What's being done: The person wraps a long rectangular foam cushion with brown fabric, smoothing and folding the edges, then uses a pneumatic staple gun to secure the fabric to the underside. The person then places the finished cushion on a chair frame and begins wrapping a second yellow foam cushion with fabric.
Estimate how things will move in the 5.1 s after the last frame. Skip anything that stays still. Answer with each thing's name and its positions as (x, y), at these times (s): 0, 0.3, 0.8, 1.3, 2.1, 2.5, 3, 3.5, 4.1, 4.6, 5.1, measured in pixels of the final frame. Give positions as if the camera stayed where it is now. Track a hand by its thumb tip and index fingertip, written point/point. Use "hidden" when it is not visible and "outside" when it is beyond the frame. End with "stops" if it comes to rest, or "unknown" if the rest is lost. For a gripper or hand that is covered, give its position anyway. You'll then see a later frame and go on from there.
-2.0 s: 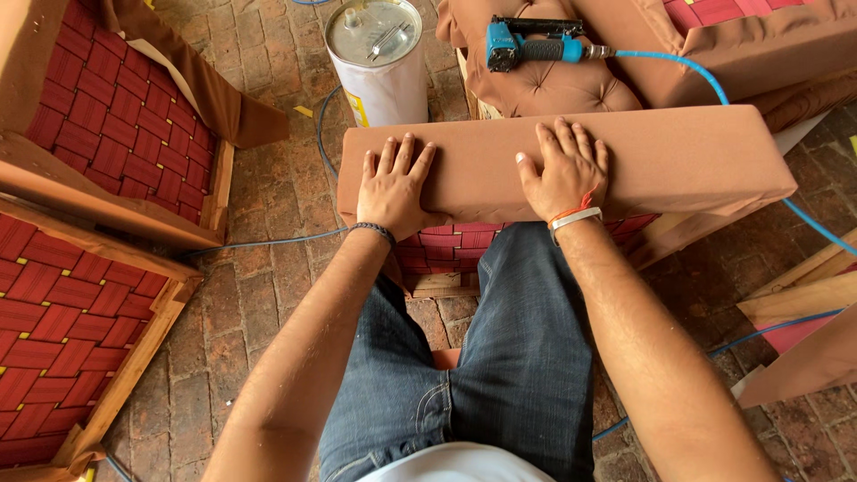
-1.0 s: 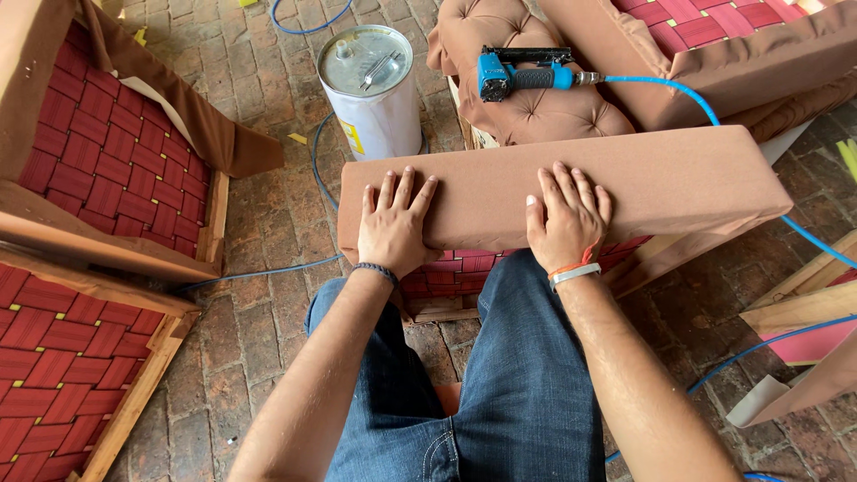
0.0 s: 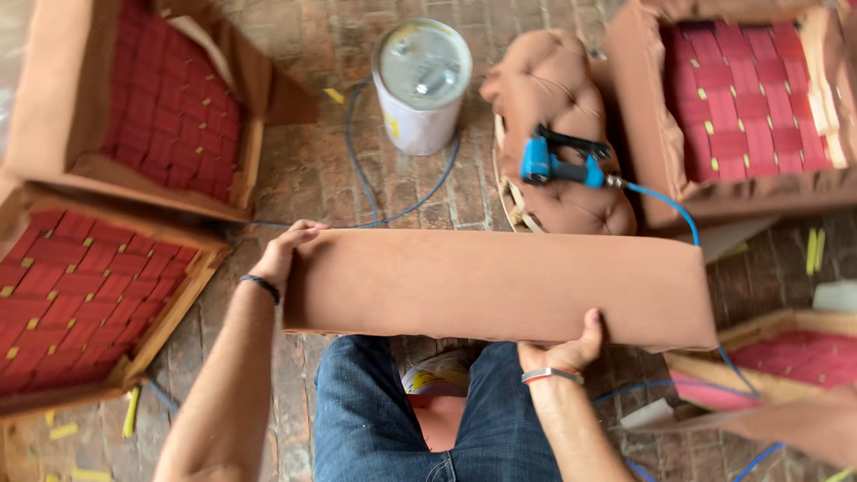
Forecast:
brown upholstered cushion panel with red webbing: (495, 285) (304, 274) (135, 320) (65, 341) (30, 346) (33, 350) (35, 350) (31, 347) (35, 349) stops
brown cushion panel with loose fabric flap: (141, 100) (141, 100) (141, 100) (141, 100) (141, 69) (170, 75) (192, 80) (196, 82) (187, 76) (194, 80) (194, 78)
left hand: (315, 233)/(326, 230) (98, 316)/(120, 305) (35, 447)/(33, 451) (142, 231)/(97, 249) (129, 228)/(86, 254) (131, 226)/(88, 251) (132, 234)/(89, 259) (141, 206)/(83, 240) (143, 201)/(93, 241) (151, 203)/(92, 241) (152, 203)/(93, 241)
right hand: (596, 310)/(568, 285) (406, 254)/(391, 250) (179, 255)/(191, 272) (207, 204)/(219, 211) (129, 103)/(144, 111) (152, 112)/(171, 120) (171, 118)/(188, 124) (173, 124)/(189, 130) (167, 127)/(185, 131) (172, 127)/(194, 131) (173, 126)/(196, 131)

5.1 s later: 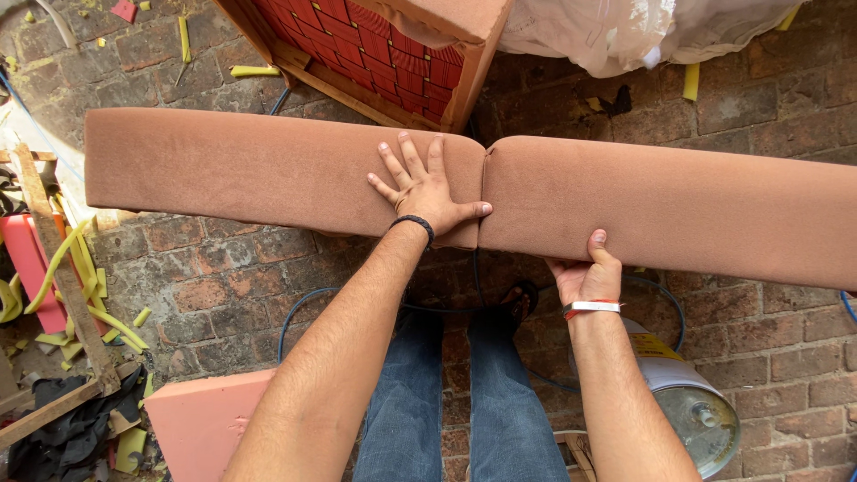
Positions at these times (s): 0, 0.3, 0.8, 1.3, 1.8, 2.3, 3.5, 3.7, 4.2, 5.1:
brown upholstered cushion panel with red webbing: (284, 174) (285, 167) (279, 148) (144, 194) (137, 249) (117, 245) (102, 252) (99, 255) (97, 237) (97, 237)
brown cushion panel with loose fabric flap: (676, 212) (668, 203) (663, 201) (489, 210) (415, 216) (415, 230) (420, 219) (425, 227) (470, 193) (440, 199)
left hand: (489, 216)/(436, 134) (435, 200)/(391, 147) (284, 157)/(290, 154) (154, 218)/(163, 206) (149, 268)/(148, 256) (185, 231)/(153, 214) (300, 250)/(279, 183) (300, 258)/(299, 188) (306, 226)/(303, 163) (305, 230)/(304, 163)
right hand: (600, 229)/(596, 224) (604, 223)/(599, 220) (612, 214)/(600, 204) (443, 232)/(455, 220) (394, 250)/(408, 235) (394, 263)/(412, 252) (384, 255)/(414, 233) (387, 268)/(415, 243) (520, 209)/(517, 186) (511, 225)/(511, 185)

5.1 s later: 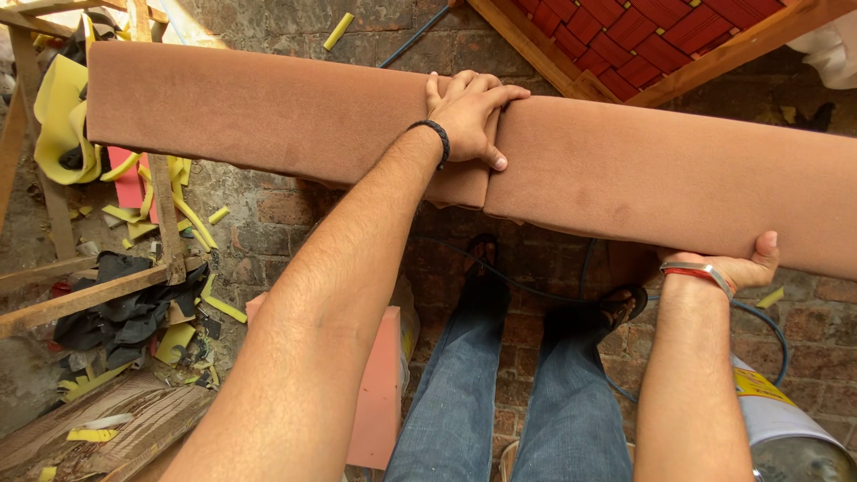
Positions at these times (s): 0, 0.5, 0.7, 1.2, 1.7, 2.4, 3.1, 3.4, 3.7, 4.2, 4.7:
brown upholstered cushion panel with red webbing: (292, 120) (290, 115) (287, 116) (280, 115) (283, 116) (284, 127) (337, 121) (342, 120) (344, 117) (309, 102) (298, 113)
brown cushion panel with loose fabric flap: (683, 181) (677, 181) (690, 178) (707, 183) (715, 187) (746, 169) outside outside outside outside outside
left hand: (503, 175)/(526, 96) (499, 174)/(522, 95) (498, 172)/(521, 92) (500, 168)/(512, 73) (499, 174)/(506, 60) (495, 156)/(474, 102) (458, 173)/(406, 115) (458, 181)/(400, 111) (461, 178)/(395, 107) (487, 171)/(432, 114) (305, 143)/(258, 160)
right hand: (766, 232)/(756, 186) (762, 233)/(751, 182) (762, 227)/(749, 179) (756, 228)/(743, 186) (758, 231)/(750, 187) (741, 209)/(741, 183) outside outside outside (759, 125)/(751, 121) (445, 170)/(434, 180)

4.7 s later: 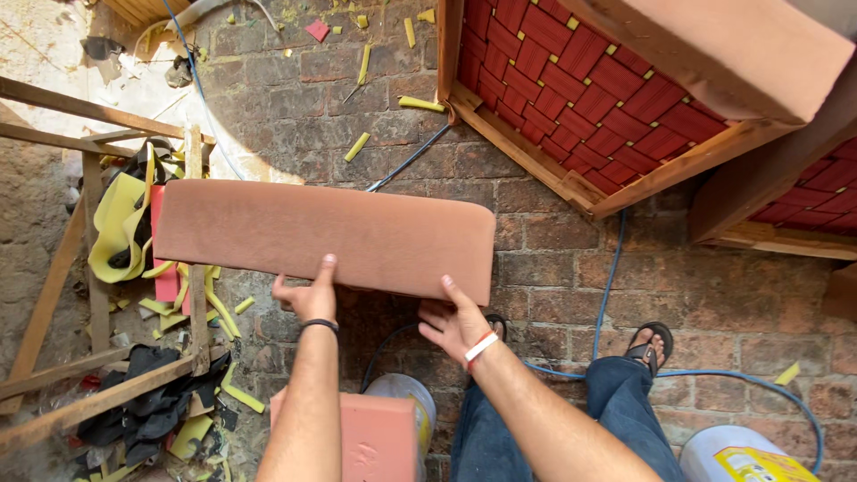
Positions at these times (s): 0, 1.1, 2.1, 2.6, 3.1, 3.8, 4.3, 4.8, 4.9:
brown upholstered cushion panel with red webbing: (325, 238) (694, 274) (720, 295) (748, 307) (738, 314) (754, 329) (766, 329) (782, 332) (797, 331)
brown upholstered cushion panel with red webbing: (629, 74) (629, 74) outside (431, 41) (366, 175) (382, 232) (388, 232) (385, 228) (384, 226)
left hand: (330, 261)/(289, 275) (535, 270)/(541, 265) (633, 20)/(616, 22) (384, 58)/(404, 38) (367, 204)/(373, 182) (402, 265)/(406, 242) (428, 267)/(432, 262) (435, 265)/(433, 255) (435, 265)/(432, 254)
right hand: (449, 281)/(441, 285) outside (714, 324)/(702, 304) (803, 361)/(786, 319) (845, 363)/(826, 329) (842, 388)/(827, 345) (844, 383)/(827, 333) (844, 378)/(817, 340) (845, 378)/(821, 340)

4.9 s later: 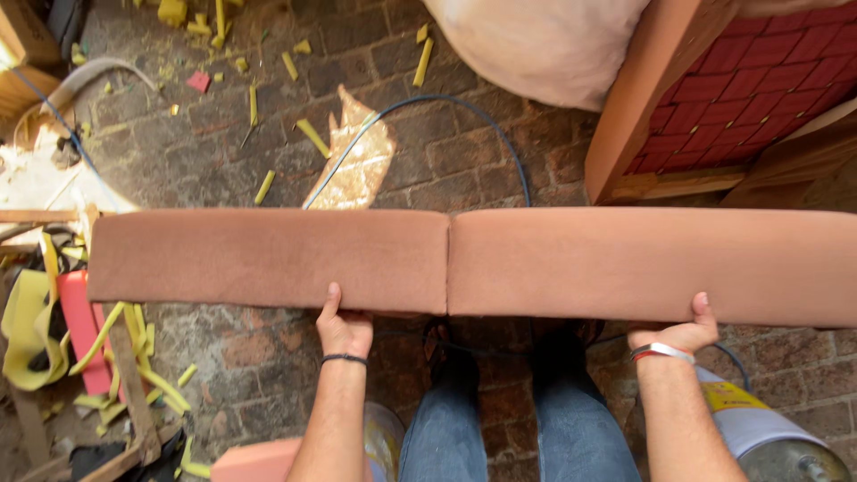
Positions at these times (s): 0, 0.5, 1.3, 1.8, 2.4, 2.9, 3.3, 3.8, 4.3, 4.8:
brown upholstered cushion panel with red webbing: (656, 264) (697, 203) (710, 162) (698, 163) (676, 178) (664, 195) (636, 195) (614, 201) stops
brown upholstered cushion panel with red webbing: (270, 260) (266, 171) outside outside stops
left hand: (333, 285)/(334, 275) (335, 203)/(331, 194) (424, 20)/(420, 25) (427, 156)/(432, 159) (567, 100)/(572, 44) (606, 140)/(611, 84) (640, 88)/(624, 30) (654, 69)/(650, 16) (550, 238)/(555, 220) (563, 346)/(567, 340)
right hand: (700, 295)/(683, 267) (718, 226)/(711, 216) (737, 170)/(717, 176) (668, 217)/(644, 222) (723, 329)/(702, 320) (592, 272)/(576, 269) (630, 267)/(613, 262) (687, 312)/(670, 304) (761, 387)/(742, 370) outside

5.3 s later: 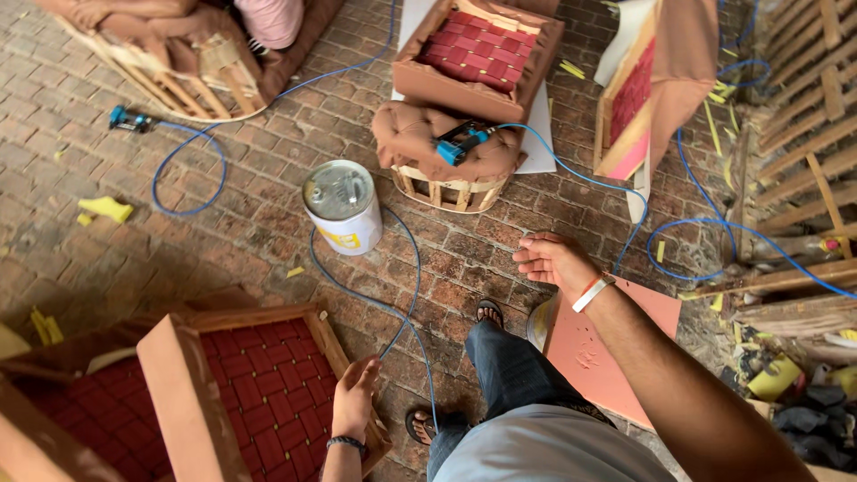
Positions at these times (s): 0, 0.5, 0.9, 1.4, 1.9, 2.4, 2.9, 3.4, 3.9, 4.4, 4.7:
left hand: (373, 363)/(377, 357) (467, 229)/(467, 227) (536, 164)/(535, 167) (623, 121)/(621, 130) (746, 86)/(743, 92) (817, 45)/(812, 50) (731, 5)/(727, 6) outside outside outside outside
right hand: (528, 242)/(521, 245) (631, 197)/(621, 200) (666, 180)/(656, 183) (738, 200)/(727, 202) (846, 147)/(833, 148) outside (811, 33)/(801, 36) outside outside outside outside

